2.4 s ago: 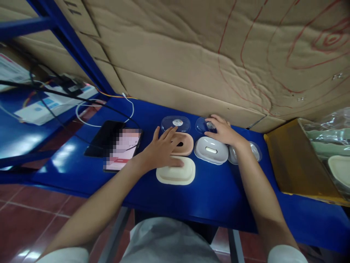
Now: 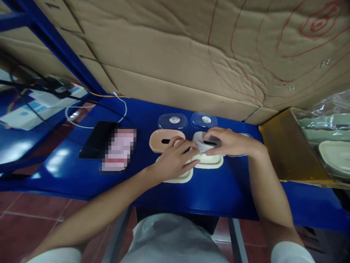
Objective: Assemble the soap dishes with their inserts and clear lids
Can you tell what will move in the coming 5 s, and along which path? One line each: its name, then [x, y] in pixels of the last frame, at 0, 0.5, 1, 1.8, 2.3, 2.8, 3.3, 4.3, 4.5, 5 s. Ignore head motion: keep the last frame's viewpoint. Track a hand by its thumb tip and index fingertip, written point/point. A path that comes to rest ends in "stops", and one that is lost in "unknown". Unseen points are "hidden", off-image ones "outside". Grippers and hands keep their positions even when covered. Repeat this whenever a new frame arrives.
clear lid with sticker: [241, 142] [241, 142] [241, 142] [238, 144] [236, 125] [230, 126] stops
grey slotted insert: [240, 145] [240, 145] [240, 145] [240, 145] [240, 145] [240, 145] [240, 145] [244, 156] [244, 155] [246, 159]
cream soap dish base: [175, 172] [170, 163] stops
cream soap dish base: [207, 159] [211, 167] stops
left hand: [198, 160]/[198, 154] [201, 187]/[206, 179] [196, 182]/[204, 169] [194, 172]/[200, 162] [193, 172]/[199, 162] stops
right hand: [206, 153]/[204, 142] [204, 150]/[197, 133] [226, 142]/[221, 128] [233, 155]/[227, 131] [228, 135]/[230, 112] [220, 134]/[218, 117] [237, 146]/[232, 133] [241, 168]/[234, 157] [242, 168]/[234, 159] [245, 174]/[243, 167]

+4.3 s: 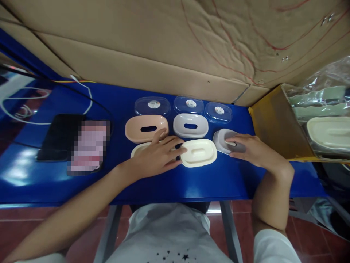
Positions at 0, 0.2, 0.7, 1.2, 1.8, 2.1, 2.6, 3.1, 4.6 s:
grey slotted insert: [230, 142] [231, 142] [232, 146] [225, 125] [221, 128] [224, 129] [224, 133] stops
left hand: [180, 159]/[186, 152] [180, 160]/[185, 152] [180, 159]/[185, 152] [180, 159]/[184, 152] [177, 153]/[184, 143] [142, 129]/[135, 106] [125, 145]/[118, 128] [100, 127]/[91, 113] [151, 164]/[152, 154]
right hand: [230, 153]/[223, 143] [231, 154]/[223, 145] [234, 159]/[232, 152] [226, 137]/[222, 131] [224, 139]/[220, 135] [224, 139]/[220, 135] [223, 139]/[219, 134] [222, 138]/[218, 133] [159, 136]/[149, 120]

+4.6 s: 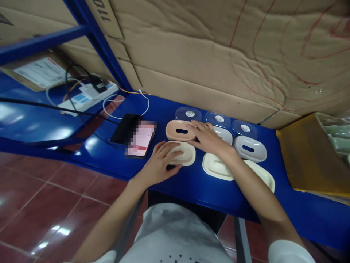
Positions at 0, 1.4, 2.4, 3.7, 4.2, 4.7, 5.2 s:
clear lid with sticker: [188, 115] [188, 115] [189, 115] [186, 148] [191, 137] [193, 135] [193, 132]
peach slotted insert: [181, 131] [183, 149] [183, 149] [185, 152] [191, 140] [194, 138] [193, 136]
left hand: [180, 162]/[182, 154] [179, 162]/[180, 145] [194, 125]/[195, 107] [189, 162]/[191, 141] [193, 147]/[196, 129] [194, 146]/[197, 129] [195, 146]/[203, 131]
right hand: [189, 140]/[184, 126] [193, 162]/[185, 144] [203, 151]/[197, 133] [194, 160]/[183, 140] [199, 146]/[193, 128] [198, 146]/[193, 126] [199, 146]/[196, 123]

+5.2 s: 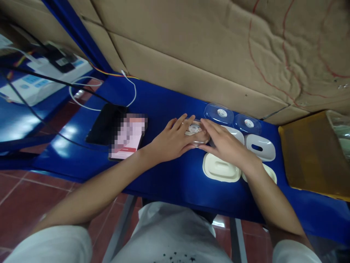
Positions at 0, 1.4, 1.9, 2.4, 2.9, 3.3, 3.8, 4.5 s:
clear lid with sticker: [194, 131] [185, 117] stops
peach slotted insert: [194, 134] [185, 119] stops
grey slotted insert: [230, 137] [230, 139] [231, 141] [231, 148] [226, 156] [225, 156] [221, 156] [218, 156]
cream soap dish base: [221, 167] [221, 167] [216, 166] [213, 155] [212, 158] [212, 159] [214, 162] [212, 163]
left hand: [195, 145]/[205, 129] [208, 181]/[219, 166] [205, 176]/[208, 170] [204, 162]/[213, 149] [205, 166]/[215, 153] [203, 164]/[210, 154] [202, 165]/[209, 156] [202, 165]/[205, 160]
right hand: [200, 146]/[198, 120] [223, 140]/[218, 128] [223, 149]/[219, 140] [219, 157]/[215, 145] [218, 168]/[213, 148] [224, 169]/[222, 141] [223, 168]/[221, 143] [224, 159]/[221, 136]

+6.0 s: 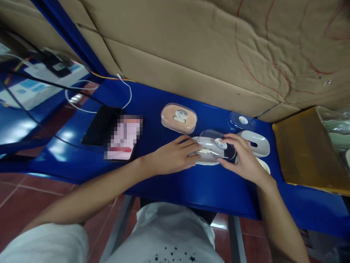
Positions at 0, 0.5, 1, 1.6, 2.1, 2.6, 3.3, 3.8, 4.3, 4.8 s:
clear lid with sticker: [217, 144] [208, 148] stops
left hand: [194, 161]/[198, 159] [195, 161]/[209, 150] [196, 163]/[209, 146] [197, 163]/[210, 146] [198, 161]/[209, 143] [198, 161]/[209, 144] stops
right hand: [220, 157]/[220, 141] [213, 163]/[211, 147] [210, 164]/[208, 148] [211, 164]/[208, 146] stops

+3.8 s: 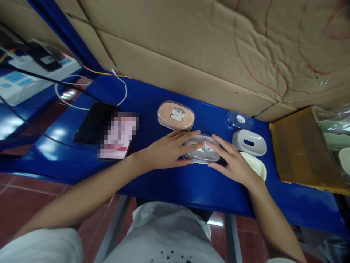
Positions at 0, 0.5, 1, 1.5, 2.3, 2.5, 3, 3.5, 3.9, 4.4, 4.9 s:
clear lid with sticker: [203, 148] [203, 148] [203, 147] [203, 147] [203, 150] [202, 150] [202, 149] [201, 149] [200, 148] [206, 147] [211, 125]
grey slotted insert: [202, 150] [202, 151] [203, 150] [203, 150] [202, 153] [202, 152] [201, 151] [201, 151] [200, 150] [205, 149] [210, 128]
left hand: [193, 161]/[206, 144] [192, 161]/[206, 145] [192, 161]/[207, 145] [192, 158]/[207, 144] [193, 162]/[205, 148] [194, 162]/[204, 148] [194, 163]/[206, 139] [192, 163]/[204, 137] [191, 161]/[203, 139] [192, 159]/[203, 138] [186, 135]/[187, 127]
right hand: [210, 164]/[207, 142] [209, 164]/[206, 142] [209, 164]/[207, 143] [209, 162]/[206, 141] [206, 167]/[208, 139] [206, 167]/[208, 139] [206, 168]/[209, 138] [205, 167]/[209, 138] [204, 165]/[208, 137] [210, 163]/[213, 136] [214, 139]/[216, 120]

